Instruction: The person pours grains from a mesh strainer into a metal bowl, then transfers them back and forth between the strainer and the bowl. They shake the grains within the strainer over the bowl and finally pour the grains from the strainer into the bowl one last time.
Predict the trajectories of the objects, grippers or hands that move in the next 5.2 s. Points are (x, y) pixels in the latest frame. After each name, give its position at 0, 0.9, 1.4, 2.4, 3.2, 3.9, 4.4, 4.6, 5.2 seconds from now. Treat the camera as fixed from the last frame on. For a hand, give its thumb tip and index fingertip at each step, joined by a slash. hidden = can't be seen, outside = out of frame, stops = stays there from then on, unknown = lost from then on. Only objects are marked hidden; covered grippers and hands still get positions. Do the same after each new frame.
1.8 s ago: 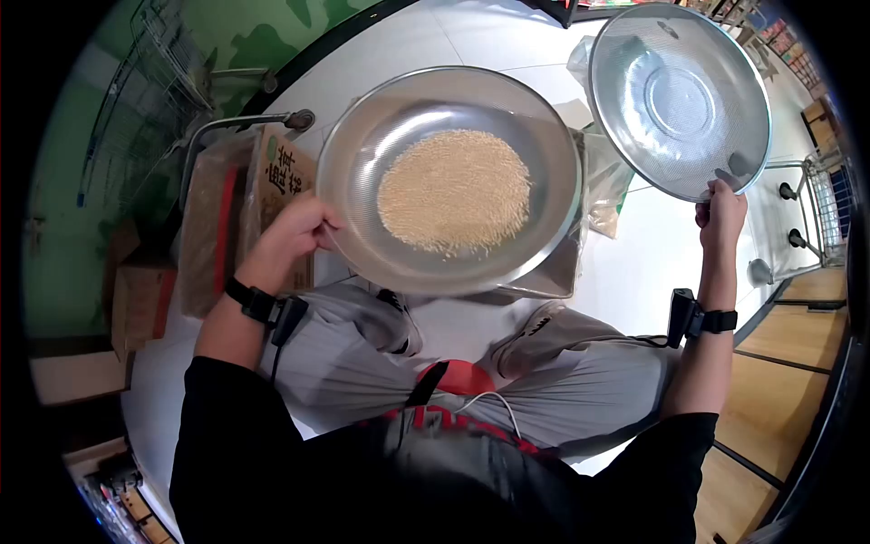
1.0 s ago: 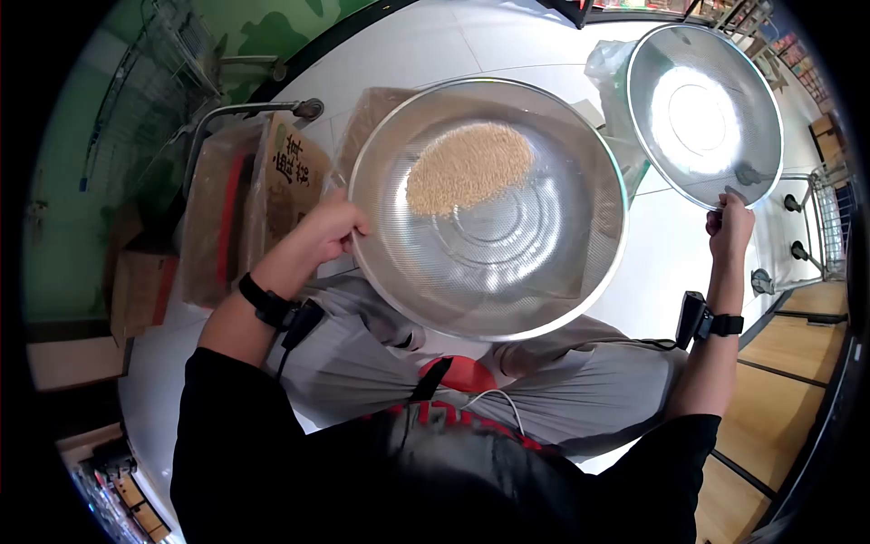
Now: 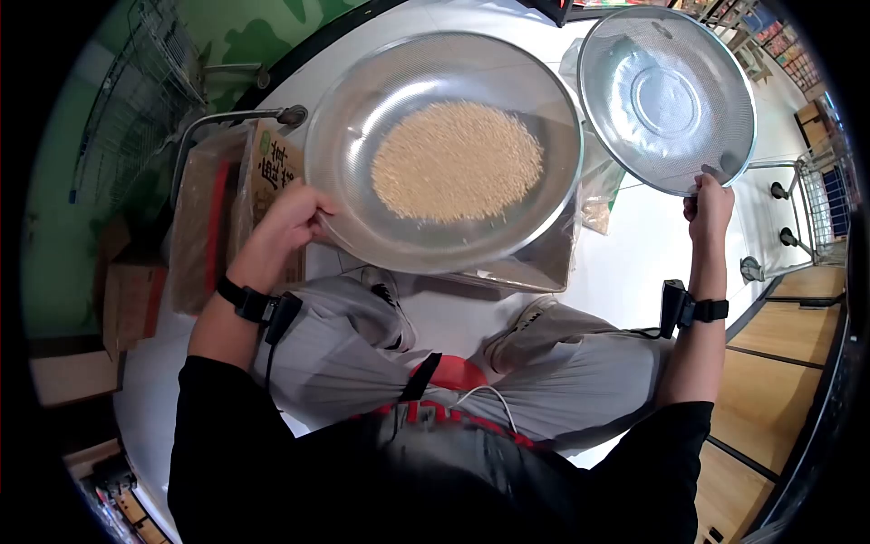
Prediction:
large metal mesh strainer: (443, 152) (393, 105) (392, 90) (403, 55) (401, 64) (447, 38) (474, 46) (465, 37) (458, 38)
smaller perforated metal bowl: (666, 101) (599, 157) (556, 189) (520, 202) (530, 199) (504, 203) (498, 219) (499, 212) (499, 210)
left hand: (335, 203)/(342, 184) (289, 167)/(291, 140) (279, 147)/(278, 116) (281, 111)/(276, 82) (279, 123)/(282, 97) (316, 87)/(313, 64) (322, 80)/(318, 75) (320, 81)/(317, 74) (301, 71)/(300, 61)
right hand: (701, 173)/(701, 174) (677, 190)/(676, 191) (639, 197)/(639, 202) (608, 208)/(613, 211) (616, 207)/(618, 208) (597, 201)/(604, 201) (596, 192)/(602, 194) (596, 193)/(600, 194) (595, 190)/(597, 187)

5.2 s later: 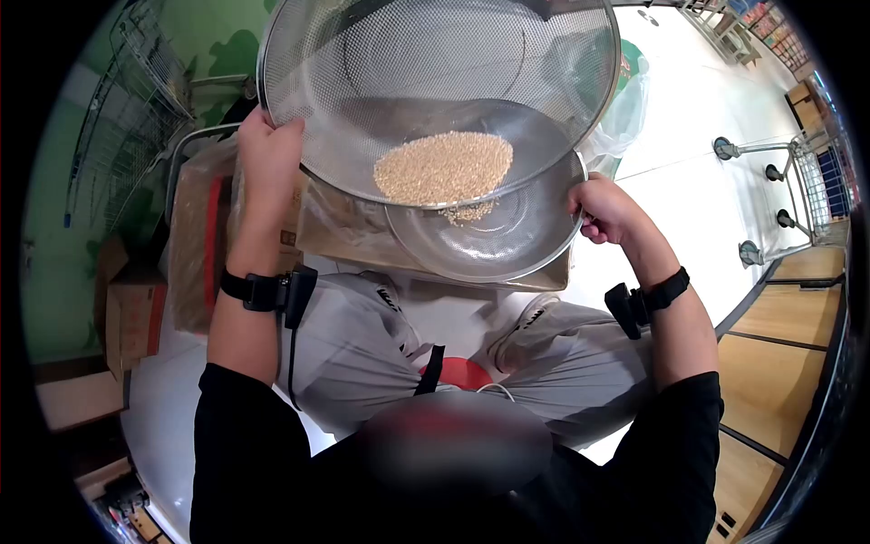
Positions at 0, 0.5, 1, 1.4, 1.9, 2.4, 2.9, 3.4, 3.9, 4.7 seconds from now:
large metal mesh strainer: (438, 68) (448, 81) (447, 71) (440, 43) (432, 42) (388, 36) (399, 29) (398, 24) (396, 19) (408, 12)
smaller perforated metal bowl: (487, 226) (493, 241) (493, 233) (480, 204) (480, 206) (481, 196) (466, 199) (464, 197) (462, 191) (465, 188)
left hand: (296, 113)/(294, 101) (301, 103)/(298, 96) (295, 84)/(281, 106) (269, 98)/(251, 119) (257, 96)/(240, 111) (234, 98)/(214, 116) (234, 90)/(217, 107) (235, 86)/(216, 105) (227, 84)/(209, 102) (227, 79)/(204, 99)

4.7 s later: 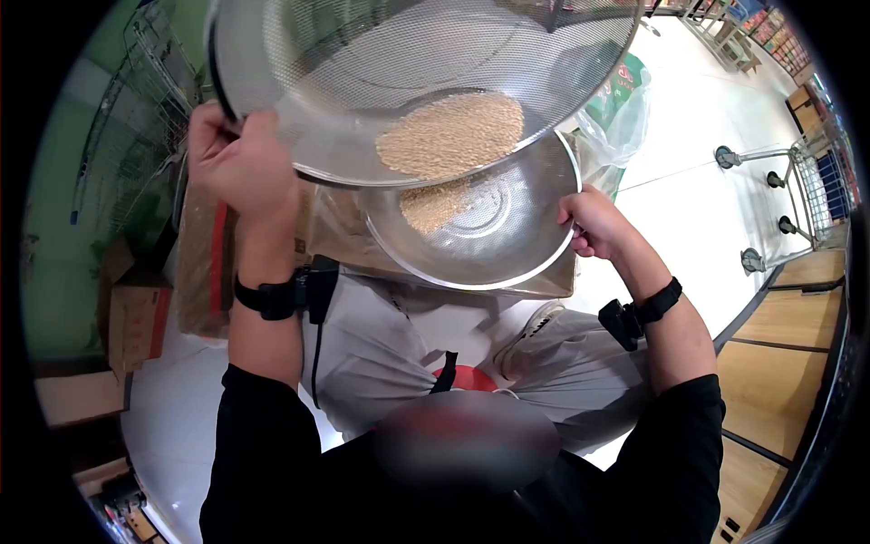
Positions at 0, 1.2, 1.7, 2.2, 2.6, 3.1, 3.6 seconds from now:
large metal mesh strainer: (421, 48) (367, 38) (395, 35) (355, 56) (345, 127) (371, 176) (353, 204)
smaller perforated metal bowl: (472, 204) (467, 198) (469, 198) (480, 188) (532, 182) (532, 161) (498, 177)
left hand: (259, 103)/(239, 121) (226, 106)/(205, 127) (242, 92)/(216, 117) (238, 130)/(219, 130) (273, 189)/(275, 173) (322, 214)/(312, 208) (339, 231)/(338, 228)
right hand: (563, 210)/(565, 209) (563, 209)/(565, 207) (564, 207)/(566, 205) (573, 211)/(572, 207) (611, 218)/(610, 217) (624, 206)/(619, 204) (589, 207)/(587, 202)

